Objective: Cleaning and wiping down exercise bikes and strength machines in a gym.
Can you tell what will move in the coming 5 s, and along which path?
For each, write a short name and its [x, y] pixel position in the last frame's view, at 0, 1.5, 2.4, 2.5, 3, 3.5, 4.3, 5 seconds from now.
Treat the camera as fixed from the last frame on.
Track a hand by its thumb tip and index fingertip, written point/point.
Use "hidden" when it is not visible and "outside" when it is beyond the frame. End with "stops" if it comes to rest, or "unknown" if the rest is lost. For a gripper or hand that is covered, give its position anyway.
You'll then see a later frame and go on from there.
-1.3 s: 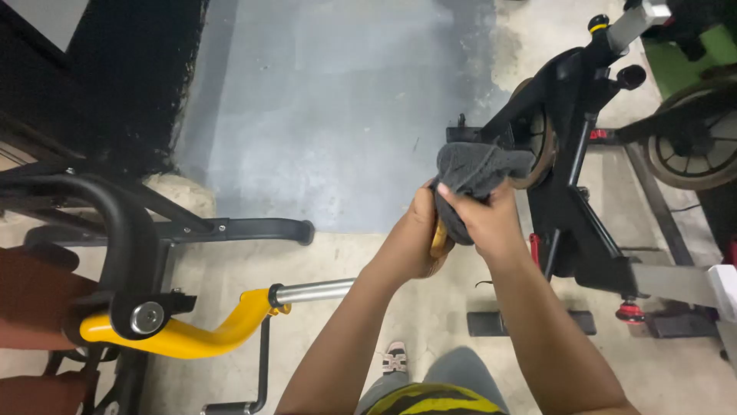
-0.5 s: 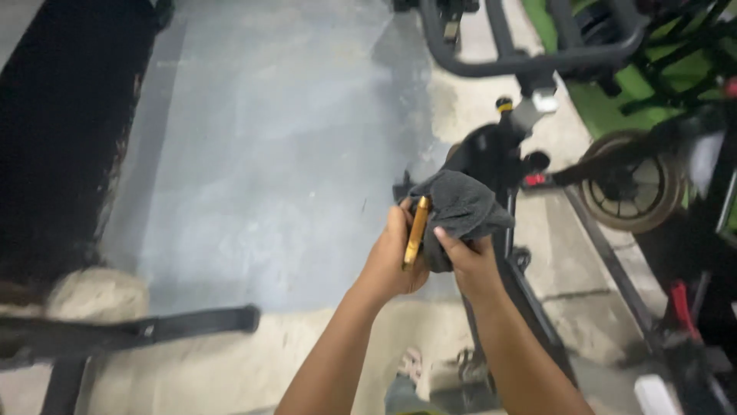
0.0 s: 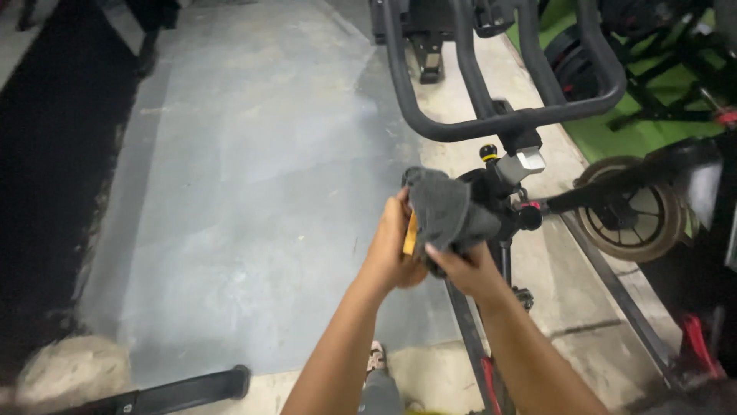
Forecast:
gold spray bottle: [410, 250] [473, 154] [453, 146] [432, 148] [346, 140] [314, 97] [343, 24] outside
dark gray cleaning cloth: [444, 214] [519, 116] [523, 115] [487, 125] [414, 113] [399, 64] outside [421, 4]
left hand: [425, 240]/[409, 189] [480, 139]/[475, 123] [450, 136]/[448, 117] [428, 137]/[426, 121] [350, 127]/[344, 117] [323, 90]/[323, 80] [358, 16]/[362, 7] outside
right hand: [431, 246]/[436, 212] [501, 137]/[513, 112] [501, 139]/[505, 123] [472, 153]/[468, 134] [385, 113]/[387, 106] [378, 64]/[383, 45] [352, 0]/outside [410, 3]/[428, 10]

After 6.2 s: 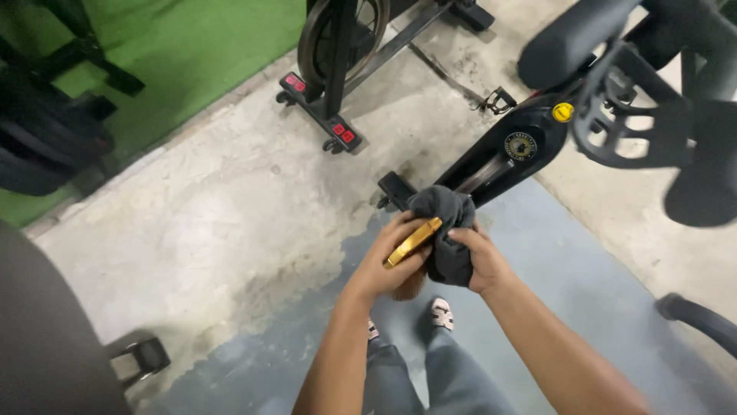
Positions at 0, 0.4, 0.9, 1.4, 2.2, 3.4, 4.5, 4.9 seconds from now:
gold spray bottle: [410, 261] [412, 220] [409, 212] [413, 225] [414, 223] [404, 231] [397, 251] [404, 250]
dark gray cleaning cloth: [447, 228] [452, 181] [526, 124] [529, 135] [479, 166] [433, 180] [424, 202] [444, 232]
left hand: [422, 255]/[422, 222] [423, 223]/[418, 190] [417, 211]/[412, 186] [420, 223]/[417, 202] [420, 221]/[418, 203] [411, 228]/[405, 214] [396, 243]/[391, 234] [408, 244]/[403, 233]
right hand: [453, 232]/[449, 208] [457, 200]/[463, 168] [513, 153]/[510, 125] [524, 168]/[521, 146] [471, 184]/[465, 166] [448, 189]/[442, 169] [422, 225]/[418, 216] [455, 239]/[449, 232]

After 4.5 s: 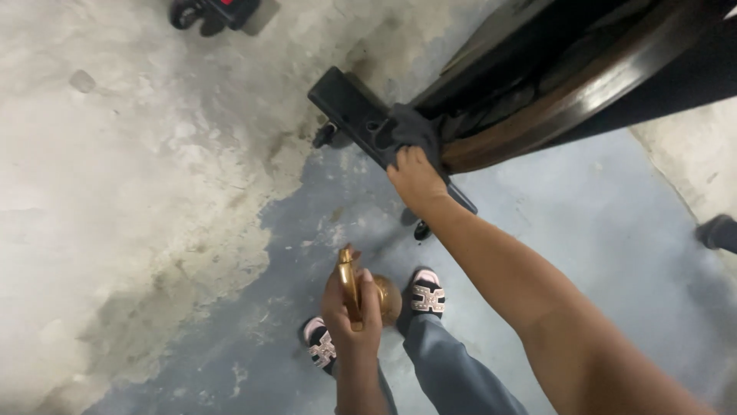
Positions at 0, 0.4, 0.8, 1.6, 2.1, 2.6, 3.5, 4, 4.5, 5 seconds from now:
gold spray bottle: [367, 295] [382, 275] [383, 256] [363, 250] [365, 252] [373, 243] [340, 240] [322, 236] [336, 238] [348, 237]
dark gray cleaning cloth: [408, 136] [447, 189] [451, 177] [397, 158] [392, 166] [393, 173] [330, 100] [342, 100] [343, 123] [385, 183]
left hand: [363, 274]/[350, 249] [390, 257]/[376, 230] [394, 247]/[382, 222] [375, 240]/[363, 214] [377, 244]/[366, 219] [384, 231]/[365, 206] [353, 231]/[331, 208] [337, 228]/[308, 205] [350, 227]/[326, 205] [362, 227]/[341, 204]
right hand: [407, 183]/[397, 165] [468, 203]/[455, 188] [458, 195]/[448, 186] [397, 178]/[398, 153] [401, 192]/[405, 171] [403, 194]/[390, 179] [337, 123]/[329, 102] [352, 132]/[360, 106] [349, 148]/[348, 146] [392, 194]/[403, 175]

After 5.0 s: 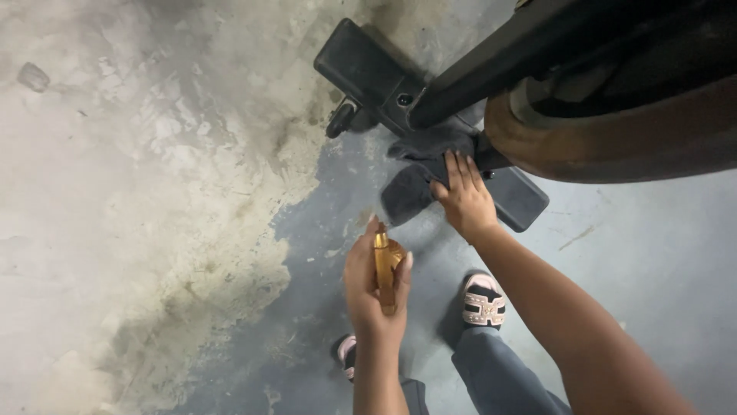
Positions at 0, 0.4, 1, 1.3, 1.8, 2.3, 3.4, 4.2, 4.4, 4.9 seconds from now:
gold spray bottle: [386, 271] [412, 284] [454, 283] [457, 284] [452, 278] [433, 283] [335, 291] outside outside hidden
dark gray cleaning cloth: [424, 171] [441, 186] [524, 189] [535, 187] [484, 191] [496, 187] [361, 72] [408, 228] [332, 272] outside
left hand: [405, 254]/[372, 223] [435, 269]/[404, 231] [476, 270]/[447, 232] [482, 273]/[452, 234] [470, 264]/[442, 228] [452, 268]/[423, 233] [351, 275]/[314, 247] outside outside unknown
right hand: [434, 184]/[447, 158] [476, 208]/[482, 183] [491, 202]/[498, 174] [528, 206]/[551, 174] [479, 204]/[498, 172] [515, 212]/[513, 190] [394, 109]/[370, 60] [433, 213]/[415, 188] [384, 261]/[335, 198] outside

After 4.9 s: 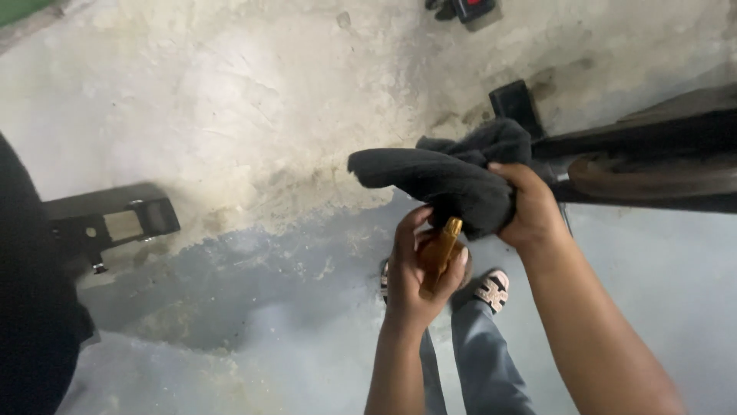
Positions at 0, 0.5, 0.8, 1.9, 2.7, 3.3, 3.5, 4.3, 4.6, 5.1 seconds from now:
gold spray bottle: [440, 252] [393, 318] [367, 365] hidden hidden hidden hidden hidden hidden hidden
dark gray cleaning cloth: [455, 176] [435, 210] [433, 210] hidden hidden hidden hidden hidden hidden hidden
left hand: [463, 254]/[429, 209] [414, 293]/[356, 241] [394, 354]/[363, 267] unknown
right hand: [497, 164]/[478, 161] [483, 236]/[443, 200] [477, 239]/[444, 189] unknown

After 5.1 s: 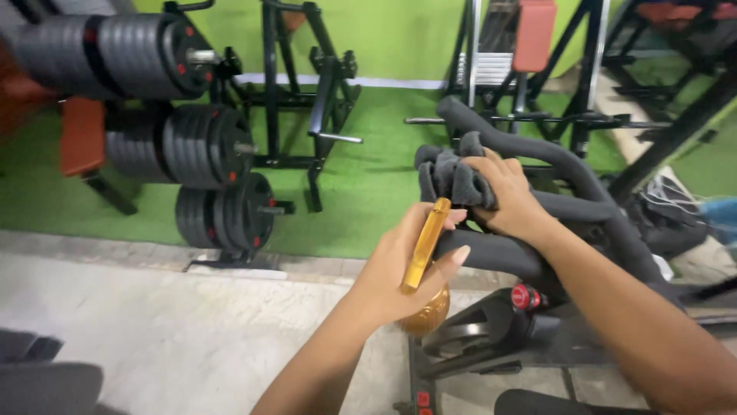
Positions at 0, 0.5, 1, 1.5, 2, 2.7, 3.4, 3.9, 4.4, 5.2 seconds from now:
gold spray bottle: [424, 278] [469, 293] [492, 300] [489, 294] [561, 301] [562, 233] [587, 239] [576, 243] [604, 247] [606, 257]
dark gray cleaning cloth: [457, 176] [454, 179] [454, 181] [464, 189] [464, 183] [444, 150] [528, 171] [436, 163] [518, 176] [524, 178]
left hand: [464, 255]/[449, 216] [496, 247]/[472, 212] [504, 255]/[488, 227] [506, 247]/[487, 225] [575, 238]/[556, 211] [544, 177]/[525, 173] [569, 191]/[544, 177] [553, 193]/[534, 185] [587, 195]/[576, 184] [592, 202]/[585, 196]
right hand: [474, 209]/[465, 165] [477, 211]/[467, 164] [478, 211]/[469, 171] [484, 208]/[485, 176] [477, 194]/[485, 160] [453, 180]/[438, 145] [544, 198]/[539, 187] [453, 184]/[427, 145] [540, 203]/[535, 181] [531, 203]/[525, 162]

